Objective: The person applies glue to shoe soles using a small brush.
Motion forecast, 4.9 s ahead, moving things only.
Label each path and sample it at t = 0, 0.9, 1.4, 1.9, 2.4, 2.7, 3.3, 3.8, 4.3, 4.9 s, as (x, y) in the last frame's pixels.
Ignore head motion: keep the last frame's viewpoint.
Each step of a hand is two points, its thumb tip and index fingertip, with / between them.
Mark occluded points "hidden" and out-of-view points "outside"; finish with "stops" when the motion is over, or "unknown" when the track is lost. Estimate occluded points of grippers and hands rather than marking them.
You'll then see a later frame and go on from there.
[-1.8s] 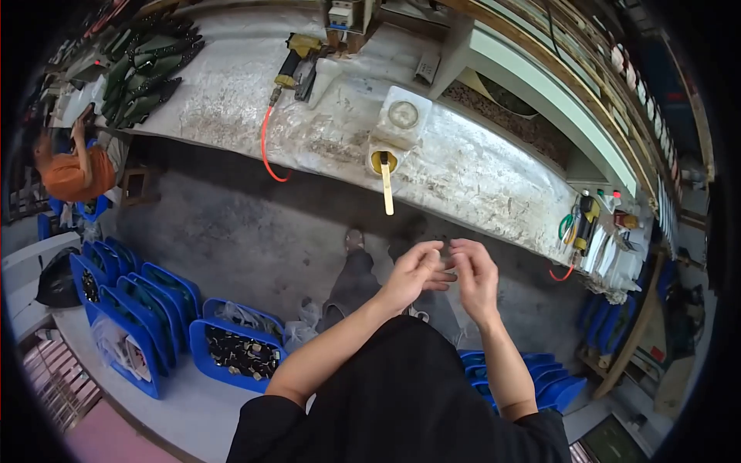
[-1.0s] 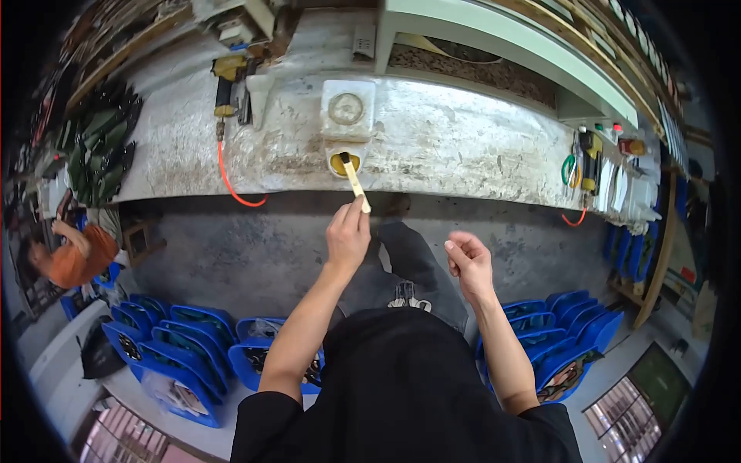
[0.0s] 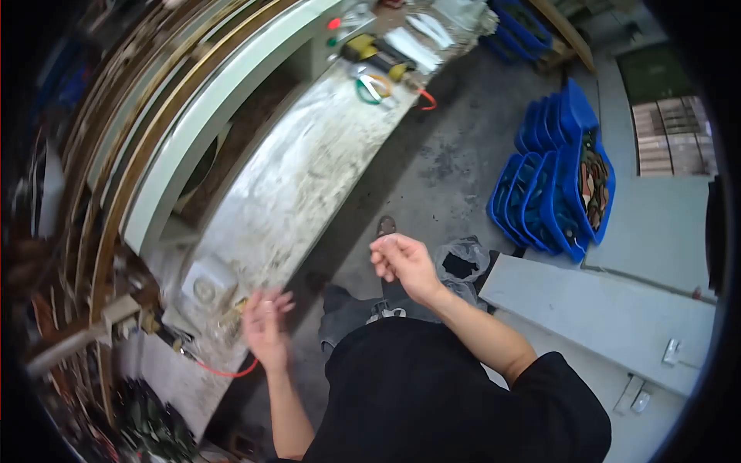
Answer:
left hand: (260, 308)/(269, 293) (533, 50)/(532, 54) outside/(498, 0) outside (483, 18)/(478, 19) (488, 42)/(483, 42) (484, 208)/(480, 203) (452, 323)/(452, 316) (358, 384)/(357, 380) (196, 450)/(193, 445)
right hand: (386, 241)/(378, 245) (551, 64)/(542, 53) outside (504, 10)/(502, 5) (481, 27)/(482, 24) (476, 26)/(480, 21) (475, 63)/(476, 68) (299, 248)/(303, 247) (257, 356)/(256, 353) (184, 418)/(180, 413)

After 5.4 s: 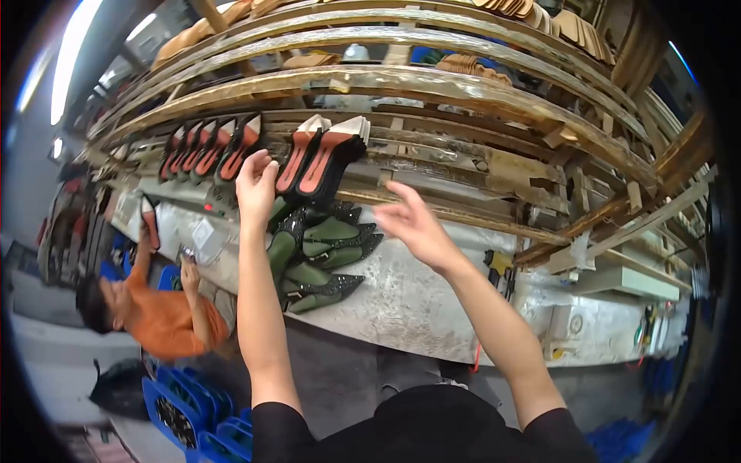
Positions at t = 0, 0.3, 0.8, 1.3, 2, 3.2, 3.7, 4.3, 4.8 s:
thick stack of red and white insoles: (298, 156) (309, 153) (362, 285) (489, 365) (558, 372) (431, 444) (539, 381) (559, 357) (558, 359)
thin stack of red and white insoles: (331, 156) (341, 160) (427, 288) (543, 337) (541, 316) stops
left hand: (275, 165)/(268, 156) (306, 158)/(298, 160) (364, 316)/(367, 279) (493, 389)/(495, 362) (550, 399)/(542, 377) (457, 456)/(434, 444) (555, 392)/(535, 375) (563, 370)/(555, 347) (560, 375)/(555, 353)
right hand: (382, 220)/(389, 188) (330, 172)/(360, 163) (421, 327)/(458, 271) (537, 347)/(551, 332) (578, 372)/(576, 369) (462, 407)/(458, 395) (576, 404)/(577, 377) (561, 400)/(575, 365) (560, 399)/(571, 372)

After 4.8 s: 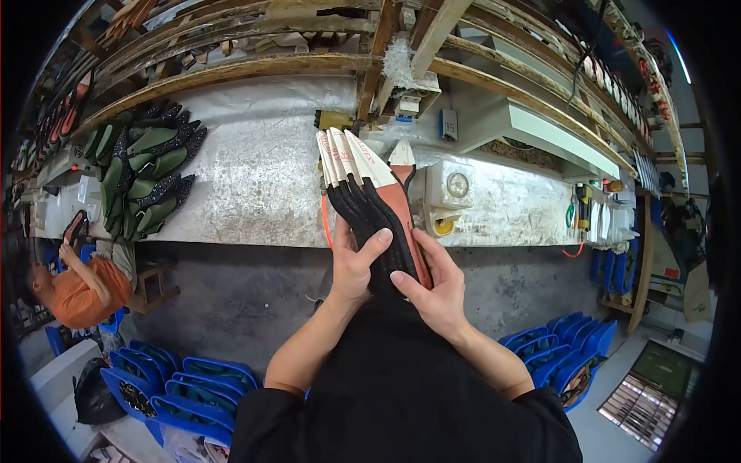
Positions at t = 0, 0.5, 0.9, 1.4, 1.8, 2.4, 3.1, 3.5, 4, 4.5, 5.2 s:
small glue brush with pale handle: (434, 222) (434, 222) (434, 222) (434, 222) (434, 222) (434, 222) (434, 222) (459, 236) (459, 244) (455, 246) (462, 236)
thick stack of red and white insoles: (376, 211) (350, 215) (373, 211) (363, 227) (345, 234) (375, 220) (362, 227) (367, 242) (370, 232) (369, 243) (365, 247)
left hand: (385, 236)/(368, 201) (365, 246)/(358, 204) (385, 241)/(370, 204) (361, 255)/(358, 216) (349, 262)/(350, 223) (369, 242)/(359, 214) (356, 252)/(369, 216) (355, 259)/(376, 235) (357, 265)/(376, 228) (358, 277)/(370, 230) (363, 288)/(368, 239)
right hand: (397, 279)/(412, 234) (423, 266)/(443, 218) (389, 275)/(408, 230) (416, 273)/(434, 237) (433, 262)/(458, 225) (379, 289)/(402, 245) (456, 233)/(468, 212) (472, 242)/(472, 239) (469, 259)/(470, 255) (465, 260)/(466, 257) (460, 264)/(462, 263)

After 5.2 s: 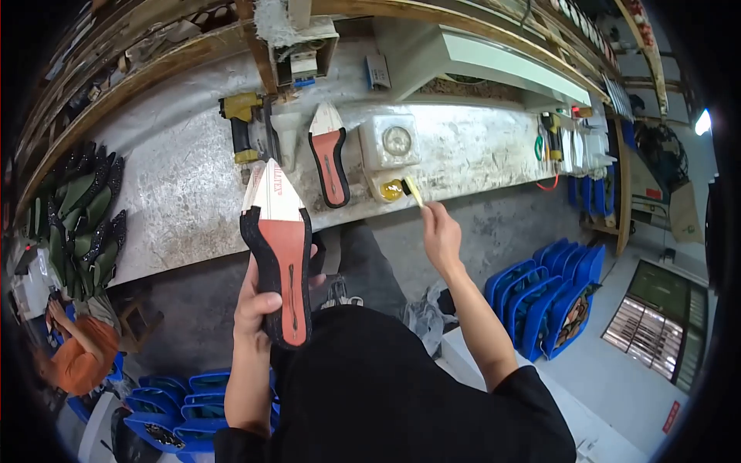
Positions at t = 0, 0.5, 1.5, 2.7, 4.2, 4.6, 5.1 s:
small glue brush with pale handle: (415, 192) (430, 214) (341, 319) (296, 244) (248, 295) (263, 319) (282, 429)
thick stack of red and white insoles: (279, 249) (289, 249) (309, 279) (247, 283) (221, 292) (221, 280) (216, 254)
left hand: (285, 304)/(285, 234) (293, 292)/(287, 230) (297, 396)/(293, 250) (242, 395)/(232, 253) (237, 402)/(207, 241) (221, 367)/(204, 234) (191, 299)/(199, 213)
right hand: (418, 225)/(420, 223) (439, 239)/(433, 236) (451, 234)/(433, 213) (387, 287)/(356, 270) (334, 283)/(293, 262) (344, 300)/(314, 288) (325, 394)/(308, 387)

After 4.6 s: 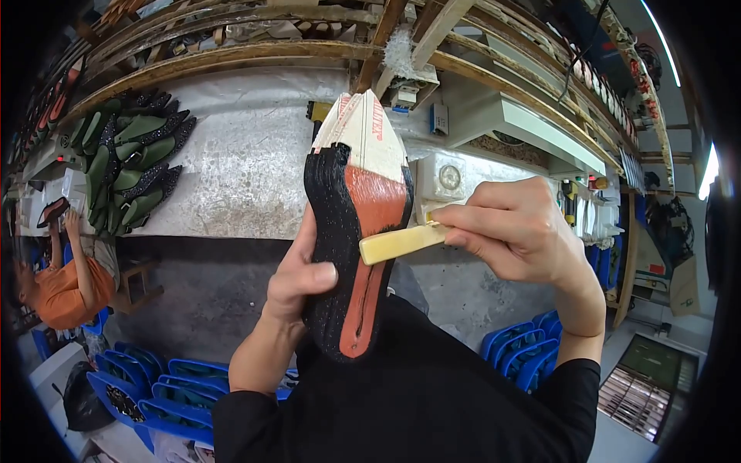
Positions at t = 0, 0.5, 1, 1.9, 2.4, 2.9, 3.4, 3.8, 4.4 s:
small glue brush with pale handle: (403, 242) (379, 346) (422, 183) (421, 261) (280, 132) (293, 105) (248, 42) (327, 115) (371, 94)
thick stack of red and white insoles: (359, 220) (348, 206) (337, 205) (373, 202) (241, 158) (206, 132) (231, 131) (221, 101) (223, 63)
left hand: (333, 288)/(344, 189) (323, 229)/(331, 178) (317, 277)/(332, 172) (383, 300)/(357, 194) (243, 256)/(231, 156) (197, 208)/(208, 129) (211, 220)/(231, 120) (212, 162)/(219, 91) (208, 90)/(223, 54)
right hand: (460, 234)/(447, 222) (432, 304)/(419, 299) (480, 183)/(465, 173) (496, 235)/(486, 218) (340, 160)/(318, 138) (285, 143)/(273, 130) (307, 69)/(295, 57) (282, 194)/(303, 136) (310, 115)/(339, 99)

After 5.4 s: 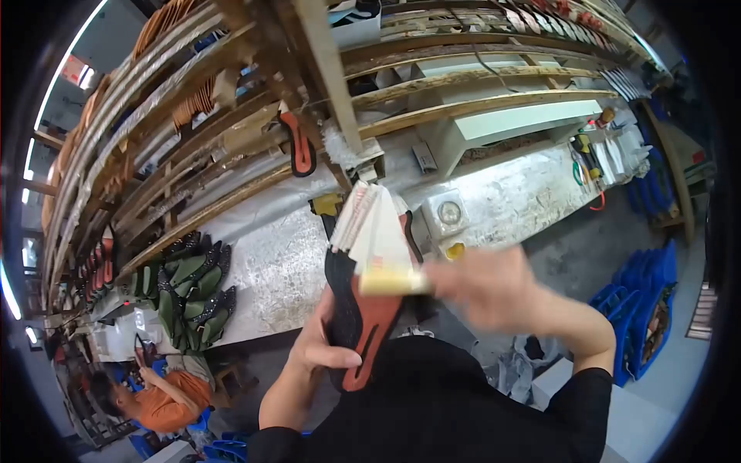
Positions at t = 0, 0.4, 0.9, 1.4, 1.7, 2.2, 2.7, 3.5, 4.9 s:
small glue brush with pale handle: (394, 281) (482, 179) (479, 223) (483, 246) (461, 292) (454, 299) (453, 322) (408, 267) (190, 281)
thick stack of red and white insoles: (368, 284) (427, 300) (419, 315) (412, 314) (424, 323) (427, 310) (413, 306) (389, 315) (199, 279)
left hand: (360, 363)/(360, 271) (420, 390)/(408, 295) (426, 392)/(409, 312) (424, 389)/(405, 306) (435, 395)/(412, 314) (442, 382)/(407, 295) (415, 351)/(387, 286) (388, 353)/(370, 290) (202, 317)/(199, 269)
right hand: (455, 277)/(432, 271) (517, 217)/(508, 198) (512, 253)/(503, 238) (518, 263)/(507, 253) (512, 272)/(499, 265) (496, 285)/(480, 281) (493, 294)/(476, 297) (461, 264)/(444, 262) (199, 308)/(190, 271)

